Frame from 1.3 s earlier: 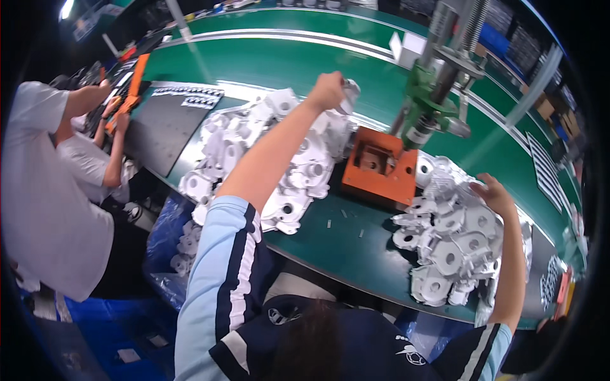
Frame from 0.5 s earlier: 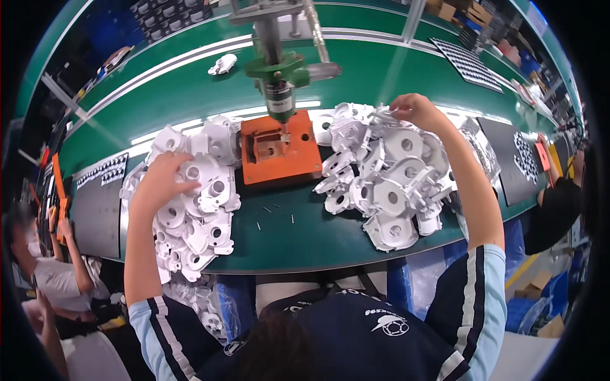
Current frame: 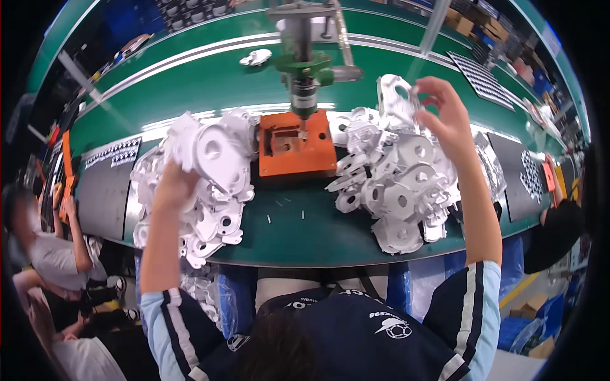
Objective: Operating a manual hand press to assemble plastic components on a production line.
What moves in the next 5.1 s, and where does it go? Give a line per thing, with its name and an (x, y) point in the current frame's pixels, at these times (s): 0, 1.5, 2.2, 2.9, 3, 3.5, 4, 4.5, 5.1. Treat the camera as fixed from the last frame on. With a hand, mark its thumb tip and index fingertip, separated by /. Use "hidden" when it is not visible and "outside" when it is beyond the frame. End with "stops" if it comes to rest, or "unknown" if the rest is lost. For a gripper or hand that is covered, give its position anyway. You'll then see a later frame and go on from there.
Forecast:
white plastic housing with socket: (208, 152) (304, 190) (287, 130) (293, 136) stops
white plastic cover plate: (396, 99) (322, 199) (288, 134) (294, 141) stops
left hand: (204, 147)/(215, 139) (304, 218)/(313, 198) (274, 142)/(276, 137) (283, 149)/(286, 144) (287, 152)/(286, 145) (302, 176)/(287, 148) (300, 174)/(285, 147) (300, 176)/(288, 146) (300, 175)/(288, 143)
right hand: (413, 117)/(416, 86) (321, 212)/(348, 159) (473, 195)/(475, 193) (475, 198)/(475, 197) (476, 197)/(476, 196) (486, 183)/(485, 182) (312, 131)/(316, 134) (309, 130)/(314, 132) (317, 217)/(315, 210)

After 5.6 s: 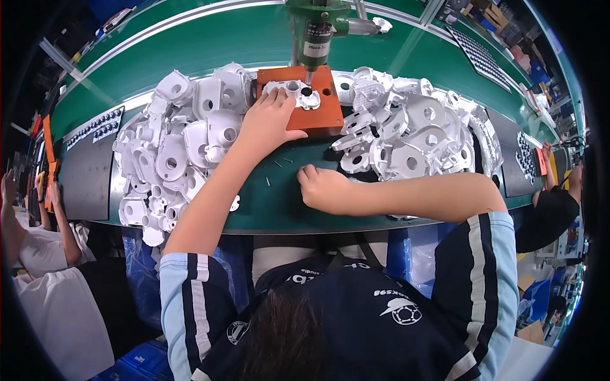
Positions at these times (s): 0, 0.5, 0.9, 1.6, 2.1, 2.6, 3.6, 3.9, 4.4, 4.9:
white plastic housing with socket: (293, 93) (292, 93) (291, 93) (290, 92) (290, 90) (290, 88) (272, 54) (268, 35) (274, 23) (274, 23)
white plastic cover plate: (295, 97) (294, 97) (292, 96) (291, 96) (292, 92) (292, 91) (274, 57) (272, 36) (274, 26) (274, 26)
white plastic housing with socket: (225, 130) (225, 130) (225, 130) (225, 130) (225, 130) (225, 130) (225, 130) (225, 130) (231, 131) (340, 136)
white plastic cover plate: hidden hidden hidden hidden hidden hidden (422, 115) (419, 109) (439, 79) (346, 138)
small metal pin: (300, 181) (309, 126) (317, 81) (310, 88) hidden hidden hidden hidden hidden hidden
metal hand press lever: (361, 8) (361, 8) (361, 8) (361, 8) outside (401, 40) outside stops
left hand: (301, 132)/(287, 98) (300, 133)/(287, 97) (301, 133)/(288, 100) (300, 134)/(289, 102) (301, 136)/(292, 103) (302, 138)/(293, 105) (268, 61)/(269, 43) (261, 44)/(255, 24) (224, 142)/(223, 121) (330, 169)/(333, 141)
right hand: (316, 192)/(314, 181) (320, 151)/(321, 148) (319, 76)/(319, 81) (308, 88)/(312, 90) outside (412, 155)/(442, 140) (408, 80)/(413, 72) (426, 109)/(431, 104) (452, 69)/(445, 75) (366, 136)/(345, 131)

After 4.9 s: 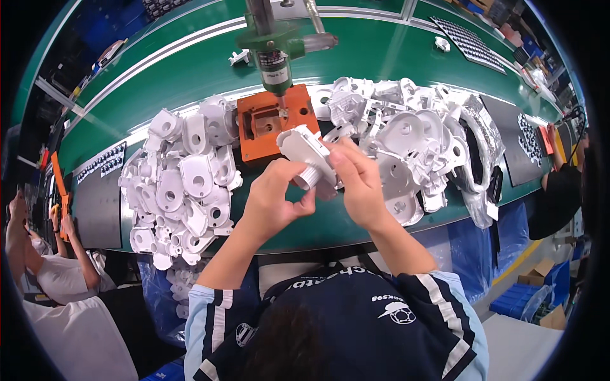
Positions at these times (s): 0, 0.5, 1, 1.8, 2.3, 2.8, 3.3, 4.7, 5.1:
white plastic housing with socket: (305, 160) (322, 180) (275, 119) stops
white plastic cover plate: (317, 158) (325, 187) (277, 123) stops
small black plastic piece: hidden hidden hidden (480, 104) (289, 103) (285, 117) stops
small metal pin: (266, 186) (266, 186) (266, 186) (266, 186) (266, 186) (266, 186) (266, 186) (300, 115) (286, 108)
left hand: (308, 190)/(303, 164) (305, 210)/(319, 199) (270, 139)/(281, 125) (275, 139)/(276, 128) (283, 150)/(276, 129) (285, 152)/(277, 126) stops
right hand: (333, 155)/(315, 152) (349, 172)/(326, 170) (482, 154)/(483, 148) (482, 116)/(483, 108) (296, 103)/(300, 100) (294, 117)/(295, 114) (296, 115)/(301, 113) (309, 120)/(314, 122) (297, 105)/(299, 106)

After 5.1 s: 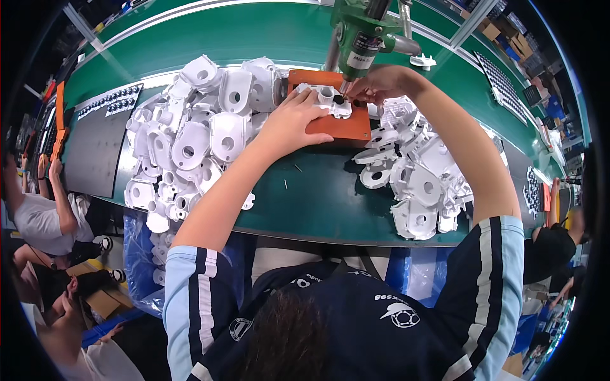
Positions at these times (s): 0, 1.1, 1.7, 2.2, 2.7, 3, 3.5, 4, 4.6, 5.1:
white plastic housing with socket: (324, 99) hidden (324, 99) (325, 100) (329, 102) (334, 100) (305, 61) (294, 27) (401, 60) (401, 60)
white plastic cover plate: (326, 103) hidden (328, 106) (325, 109) (320, 111) (308, 112) (279, 74) (276, 37) (311, 45) (311, 45)
white plastic housing with socket: (227, 137) (227, 137) (227, 137) (227, 137) (227, 137) (227, 137) (227, 137) (227, 137) (239, 116) (333, 169)
white plastic cover plate: hidden hidden hidden hidden hidden hidden (390, 108) (412, 95) (419, 141) (346, 172)
metal hand press lever: (405, 16) (405, 16) (406, 14) (447, 68) (457, 13) (410, 13) stops
right hand: (350, 95)/(351, 96) (339, 96)/(358, 97) outside (439, 196)/(463, 180) unknown

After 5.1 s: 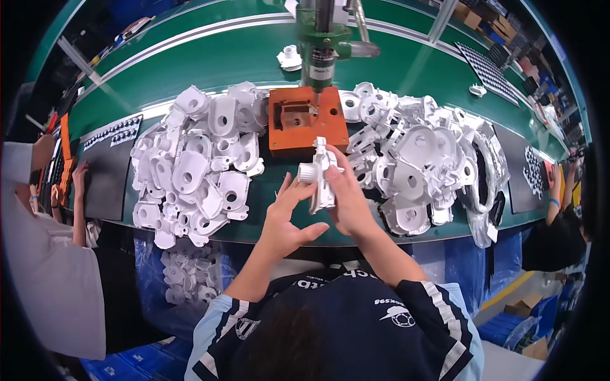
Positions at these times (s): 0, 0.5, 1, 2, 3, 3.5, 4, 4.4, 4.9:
white plastic housing with socket: (314, 175) (318, 174) (311, 170) (301, 112) stops
white plastic cover plate: (325, 176) (327, 178) (319, 176) (303, 116) stops
small black plastic piece: hidden hidden hidden hidden (323, 98) (317, 111) stops
small metal pin: (286, 179) (286, 179) (286, 179) (286, 179) (286, 179) (286, 179) (283, 170) (281, 164) (316, 139)
left hand: (325, 222)/(314, 186) (305, 199)/(309, 186) (307, 207)/(301, 194) (288, 127)/(286, 122) (308, 143)/(296, 123) (311, 151)/(300, 121) (308, 147)/(298, 117) (310, 141)/(297, 119) (310, 141)/(296, 114)
right hand: (332, 164)/(323, 145) (332, 178)/(329, 152) (314, 185)/(332, 147) (476, 173)/(478, 172) (327, 99)/(330, 99) (324, 120)/(324, 113) (295, 183)/(297, 177) (291, 176)/(289, 168) (325, 147)/(324, 143)

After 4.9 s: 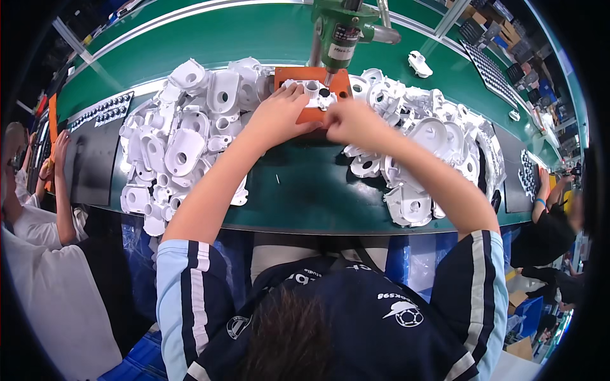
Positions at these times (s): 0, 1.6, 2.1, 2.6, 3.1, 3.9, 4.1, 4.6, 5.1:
white plastic housing with socket: (311, 93) (311, 95) (311, 97) (309, 95) (302, 91) (318, 168) (276, 143) (277, 131) (281, 42)
white plastic cover plate: (313, 97) (313, 99) (313, 100) (311, 100) (302, 96) (323, 176) (280, 141) (280, 128) (283, 46)
small black plastic piece: (324, 92) (324, 92) (324, 92) (324, 93) (325, 104) (329, 140) hidden hidden hidden
metal hand press lever: (384, 12) (385, 5) outside (418, 80) (385, 1) (392, 6) stops
left hand: (315, 124)/(302, 95) (316, 133)/(304, 101) (317, 136)/(304, 102) (314, 114)/(296, 97) (307, 88)/(310, 71) (328, 173)/(319, 132) (276, 120)/(306, 139) (269, 112)/(296, 115) (278, 40)/(275, 31)
right hand: (332, 131)/(331, 127) (390, 3)/(384, 2) (404, 6)/(419, 16) (399, 206)/(426, 184) outside (377, 184)/(366, 171) (403, 191)/(393, 179) (447, 194)/(438, 183) (428, 139)/(437, 116)

